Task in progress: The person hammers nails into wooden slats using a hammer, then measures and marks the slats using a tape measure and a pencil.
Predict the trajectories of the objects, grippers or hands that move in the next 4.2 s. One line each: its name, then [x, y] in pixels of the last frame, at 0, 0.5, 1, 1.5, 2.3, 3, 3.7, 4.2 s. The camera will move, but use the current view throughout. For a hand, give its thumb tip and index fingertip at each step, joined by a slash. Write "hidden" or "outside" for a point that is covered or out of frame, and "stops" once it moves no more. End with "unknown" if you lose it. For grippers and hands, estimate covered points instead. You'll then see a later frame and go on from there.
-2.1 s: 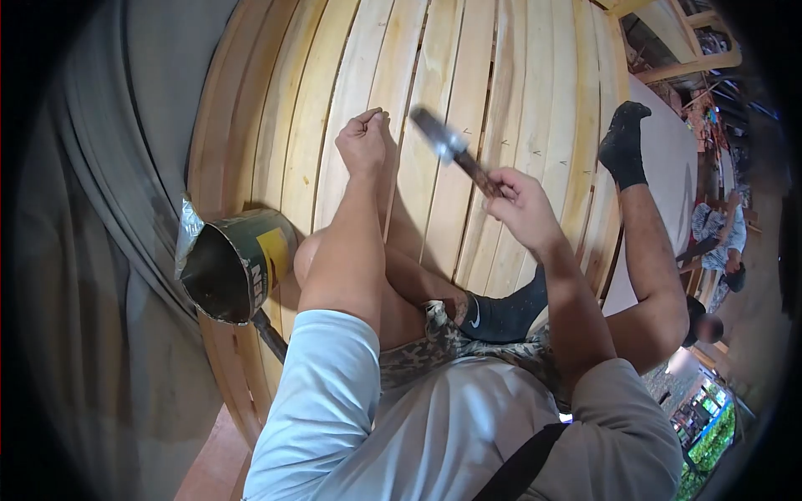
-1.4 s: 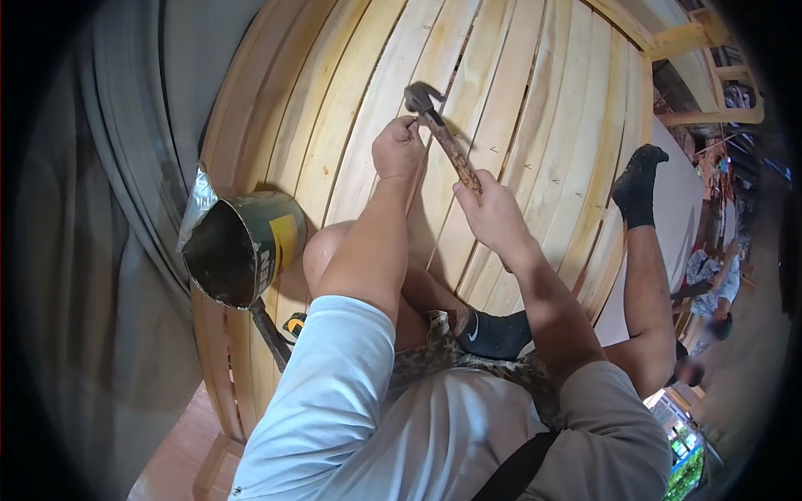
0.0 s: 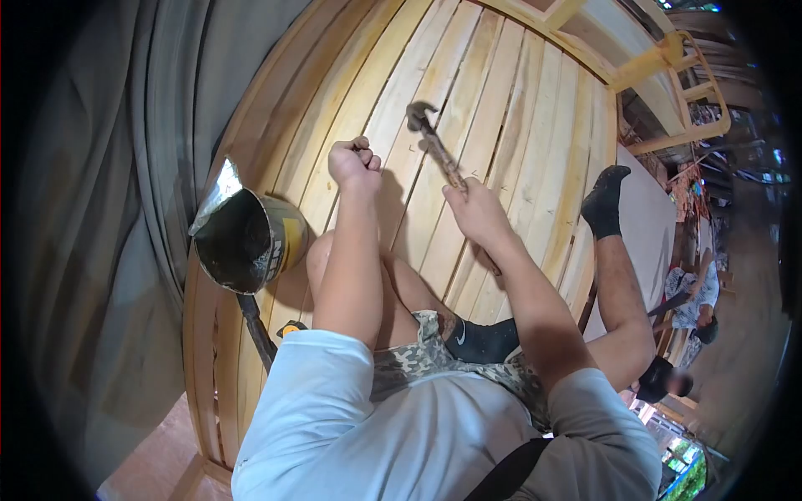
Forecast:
claw hammer with wooden handle: [449, 169] [483, 164] [510, 185] [501, 168] [443, 184] [416, 163] [415, 155] [417, 175]
small steel nail: hidden hidden hidden [467, 192] [379, 132] [379, 132] [381, 136] hidden
left hand: [350, 142]/[355, 140] [425, 170]/[433, 167] [467, 187]/[468, 185] [463, 179]/[452, 186] [375, 134]/[377, 133] [377, 135]/[378, 134] [379, 138]/[376, 138] [325, 237]/[319, 264]
right hand: [451, 187]/[463, 195] [452, 198]/[455, 194] [473, 199]/[471, 204] [470, 188]/[470, 193] [436, 212]/[439, 209] [415, 174]/[425, 180] [414, 170]/[426, 176] [415, 188]/[427, 193]

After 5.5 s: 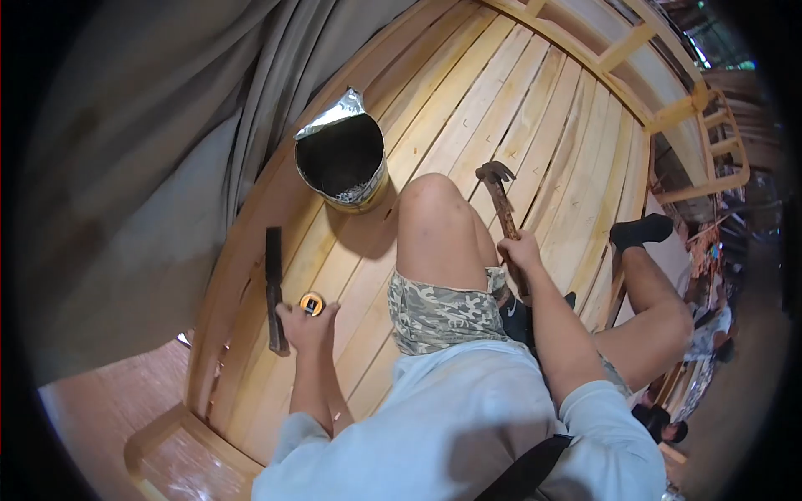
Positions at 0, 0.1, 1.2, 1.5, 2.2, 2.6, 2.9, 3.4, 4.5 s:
claw hammer with wooden handle: [508, 223] [509, 217] [535, 113] [523, 100] [530, 97] [555, 103] [565, 109] [565, 109] [533, 93]
open green tin can of nails: [342, 160] [342, 160] [340, 203] [328, 246] [338, 181] [325, 200] stops
small steel nail: hidden hidden hidden hidden hidden hidden [537, 144] [530, 137] [444, 108]
left hand: [330, 305]/[308, 312] [323, 310]/[301, 319] [341, 299]/[338, 306] [351, 319]/[336, 322] [312, 204]/[311, 213] [397, 174]/[401, 173] [531, 130]/[532, 133] [522, 137]/[520, 145] [442, 105]/[441, 105]
right hand: [502, 244]/[507, 245] [506, 230]/[511, 231] [541, 124]/[544, 129] [525, 111]/[531, 119] [526, 108]/[536, 122] [551, 121]/[552, 118] [541, 138]/[537, 142] [539, 133]/[536, 143] [536, 112]/[534, 109]

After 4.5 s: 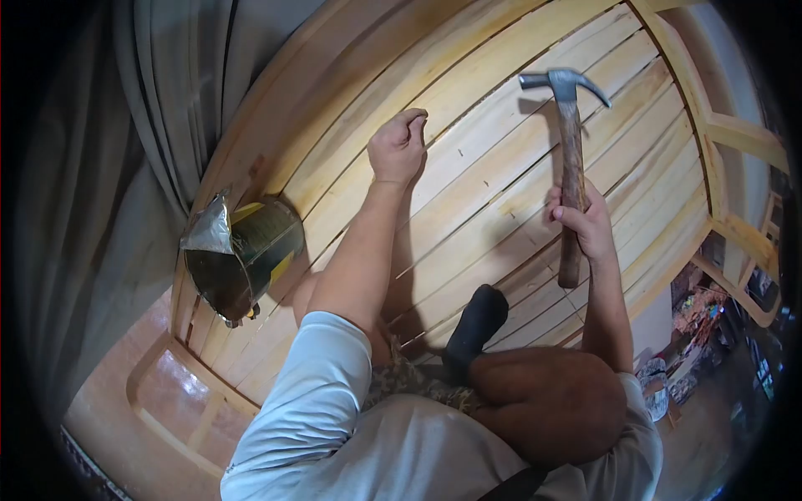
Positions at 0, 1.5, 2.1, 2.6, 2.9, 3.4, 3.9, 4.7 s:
claw hammer with wooden handle: [571, 165] [513, 176] [488, 239] [504, 231] [495, 226] [490, 178] [504, 146] [457, 123]
small steel nail: hidden hidden [453, 263] [470, 239] [463, 240] [425, 149] [394, 85] [393, 85]
left hand: [420, 118]/[420, 113] [379, 126]/[389, 131] [449, 249]/[436, 261] [426, 216]/[425, 229] [460, 249]/[454, 242] [435, 169]/[434, 166] [388, 88]/[390, 85] [387, 88]/[390, 84]
right hand: [551, 208]/[555, 192] [504, 210]/[507, 211] [458, 255]/[461, 256] [473, 249]/[475, 256] [476, 237]/[480, 256] [480, 200]/[482, 200] [502, 187]/[507, 180] [466, 154]/[477, 150]

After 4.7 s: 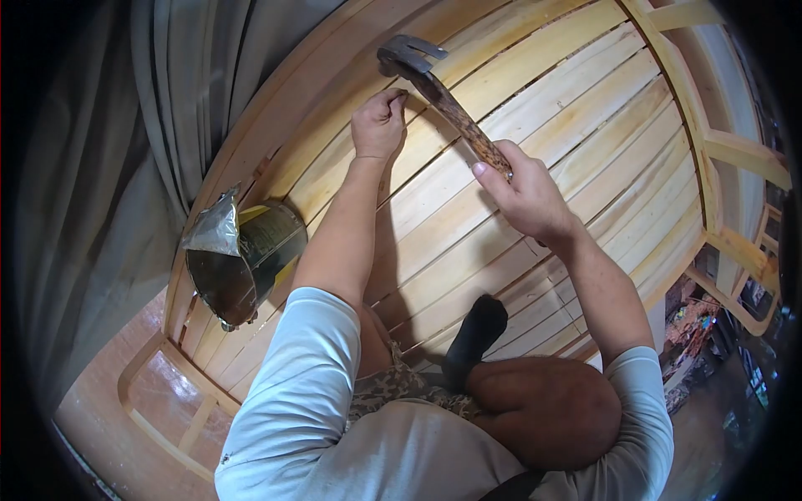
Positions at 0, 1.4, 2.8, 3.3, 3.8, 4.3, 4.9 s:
claw hammer with wooden handle: [474, 135] [469, 145] [513, 218] [497, 159] [481, 120] [438, 102] [439, 104]
small steel nail: hidden hidden [470, 234] [413, 130] [372, 68] stops
left hand: [400, 96]/[403, 93] [402, 100]/[393, 103] [463, 239]/[449, 245] [397, 118]/[391, 117] [368, 71]/[368, 68] stops
right hand: [481, 166]/[489, 163] [477, 169]/[488, 168] [481, 243]/[479, 253] [485, 182]/[484, 171] [474, 163]/[476, 158] [450, 131]/[459, 140] [447, 124]/[451, 125]

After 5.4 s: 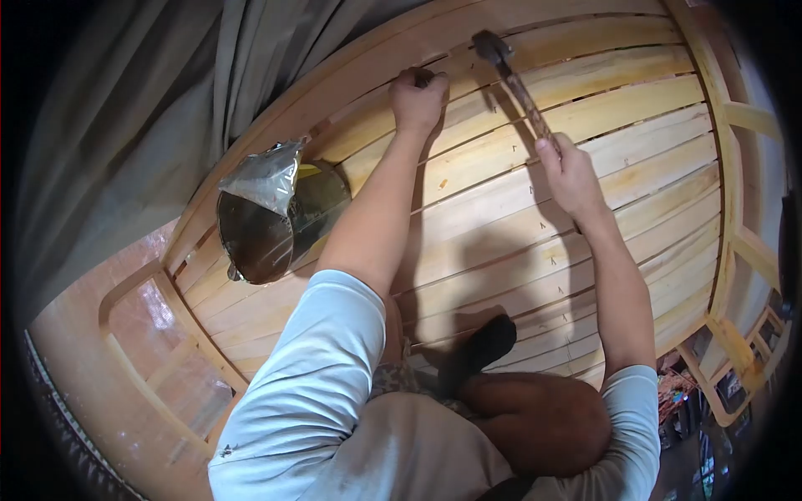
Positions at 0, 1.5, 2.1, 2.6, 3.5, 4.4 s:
claw hammer with wooden handle: [531, 115] [553, 317] [442, 318] [444, 306] [461, 312] [448, 316]
yellow and black tape measure: [264, 269] [264, 269] [264, 269] [264, 269] [264, 269] [292, 322]
dark flat blade with wooden handle: hidden [242, 248] [226, 281] [470, 327] [380, 227] [380, 227]
left hand: [444, 79]/[435, 78] [255, 263]/[250, 254] [230, 279]/[231, 281] [417, 367]/[422, 348] [371, 276]/[364, 264] [288, 348]/[290, 319]
right hand: [542, 144]/[550, 152] [553, 364]/[562, 354] [479, 371]/[484, 361] [473, 352]/[486, 331] [476, 359]/[485, 346] [492, 362]/[487, 339]

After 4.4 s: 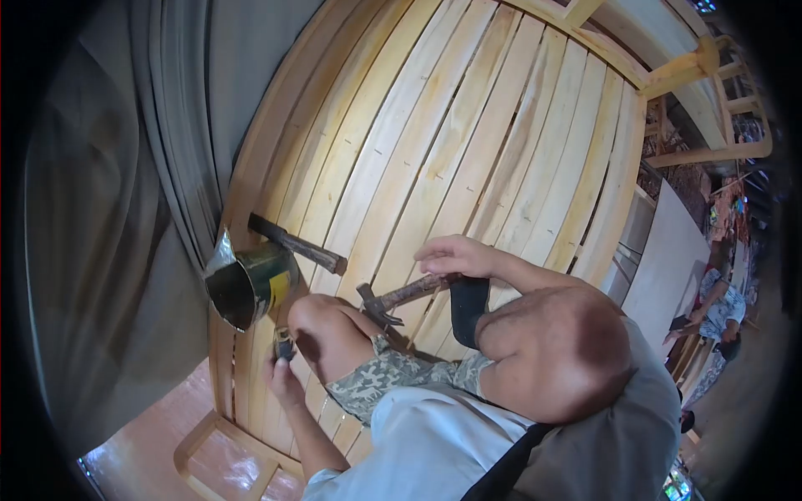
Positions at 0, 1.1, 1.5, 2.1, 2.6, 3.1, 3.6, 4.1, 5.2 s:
yellow and black tape measure: [283, 344] [460, 268] [534, 238] [539, 234] [529, 230] stops
left hand: [283, 360]/[278, 340] [461, 272]/[450, 274] [286, 189]/[292, 198] [347, 149]/[342, 157] [348, 151]/[342, 163] [393, 223]/[378, 217] [421, 256]/[403, 250] [422, 258]/[395, 258] [429, 266]/[419, 270]
right hand: [428, 266]/[419, 258] [458, 282]/[444, 256] [529, 240]/[527, 241] [533, 236]/[535, 235] [522, 229]/[523, 228] stops

